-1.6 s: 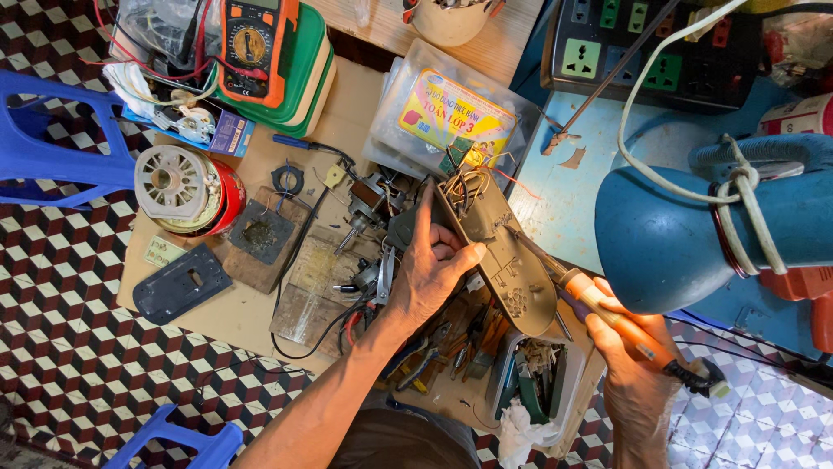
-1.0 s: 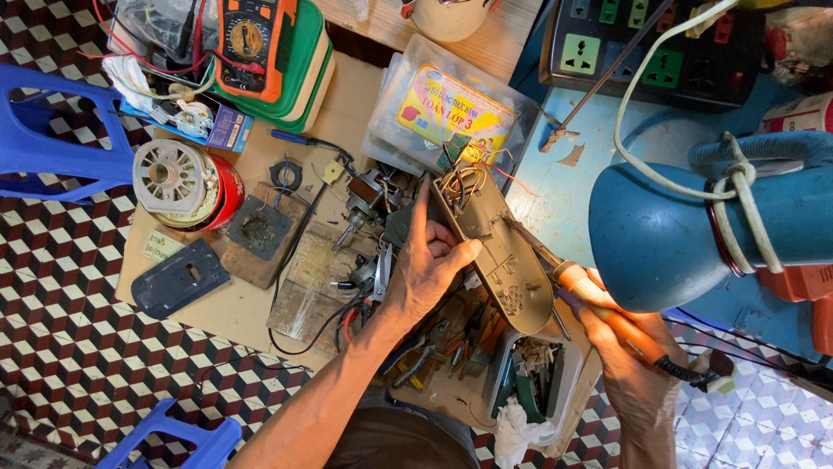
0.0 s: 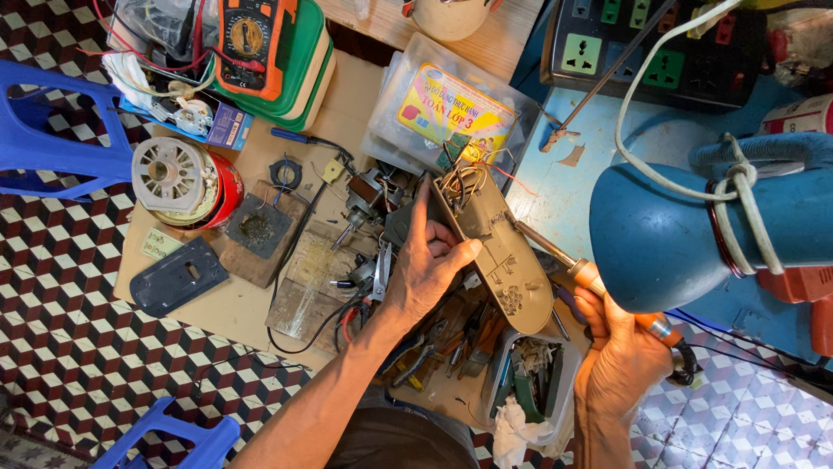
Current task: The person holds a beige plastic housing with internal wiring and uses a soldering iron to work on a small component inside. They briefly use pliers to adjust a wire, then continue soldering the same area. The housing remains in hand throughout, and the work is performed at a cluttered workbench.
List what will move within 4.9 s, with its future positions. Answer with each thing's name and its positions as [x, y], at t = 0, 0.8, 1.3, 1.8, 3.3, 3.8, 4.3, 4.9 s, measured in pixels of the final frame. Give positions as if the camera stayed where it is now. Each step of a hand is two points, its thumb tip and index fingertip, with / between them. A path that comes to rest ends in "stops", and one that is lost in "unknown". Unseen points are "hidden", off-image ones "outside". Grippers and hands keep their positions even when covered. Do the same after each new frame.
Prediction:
right hand: [614, 286]/[618, 277] [612, 299]/[612, 307] [613, 294]/[616, 291] [604, 283]/[609, 271] [600, 284]/[604, 281] [599, 281]/[607, 271] stops

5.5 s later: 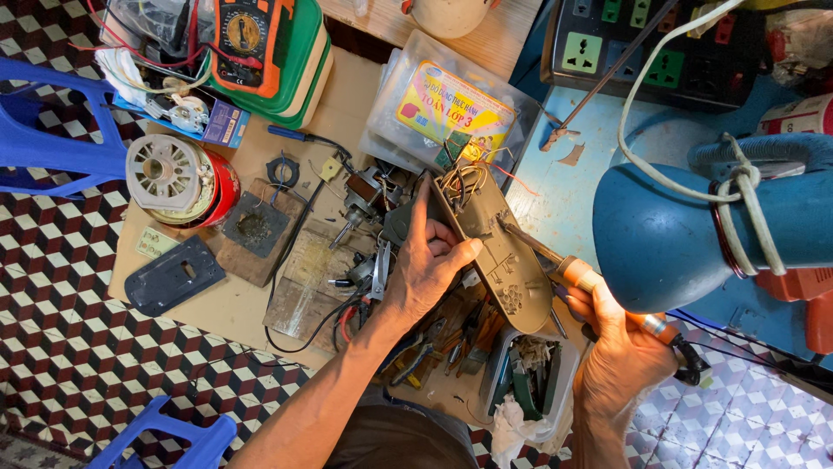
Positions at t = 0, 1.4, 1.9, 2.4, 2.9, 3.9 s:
right hand: [597, 278]/[604, 267] [602, 286]/[610, 277] [596, 280]/[602, 274] [592, 279]/[598, 272] [594, 285]/[599, 276] [595, 292]/[595, 287]

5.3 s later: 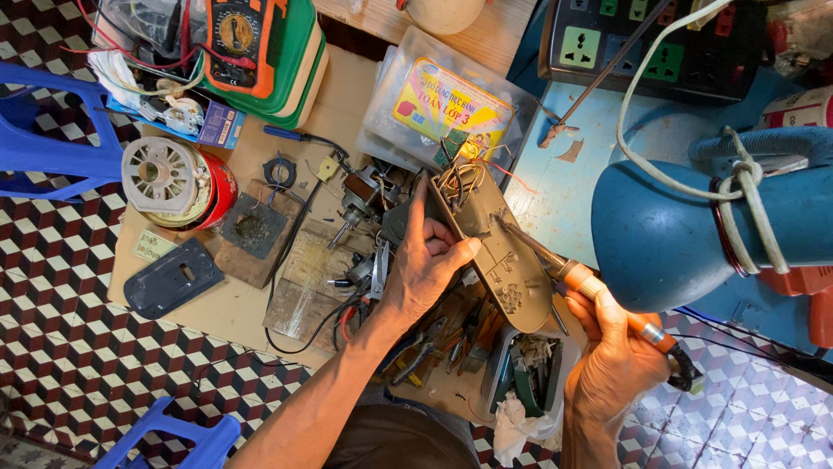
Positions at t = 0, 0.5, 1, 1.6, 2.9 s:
right hand: [606, 288]/[603, 289] [599, 291]/[598, 292] [601, 289]/[602, 287] [609, 296]/[607, 303] [590, 313]/[599, 286]

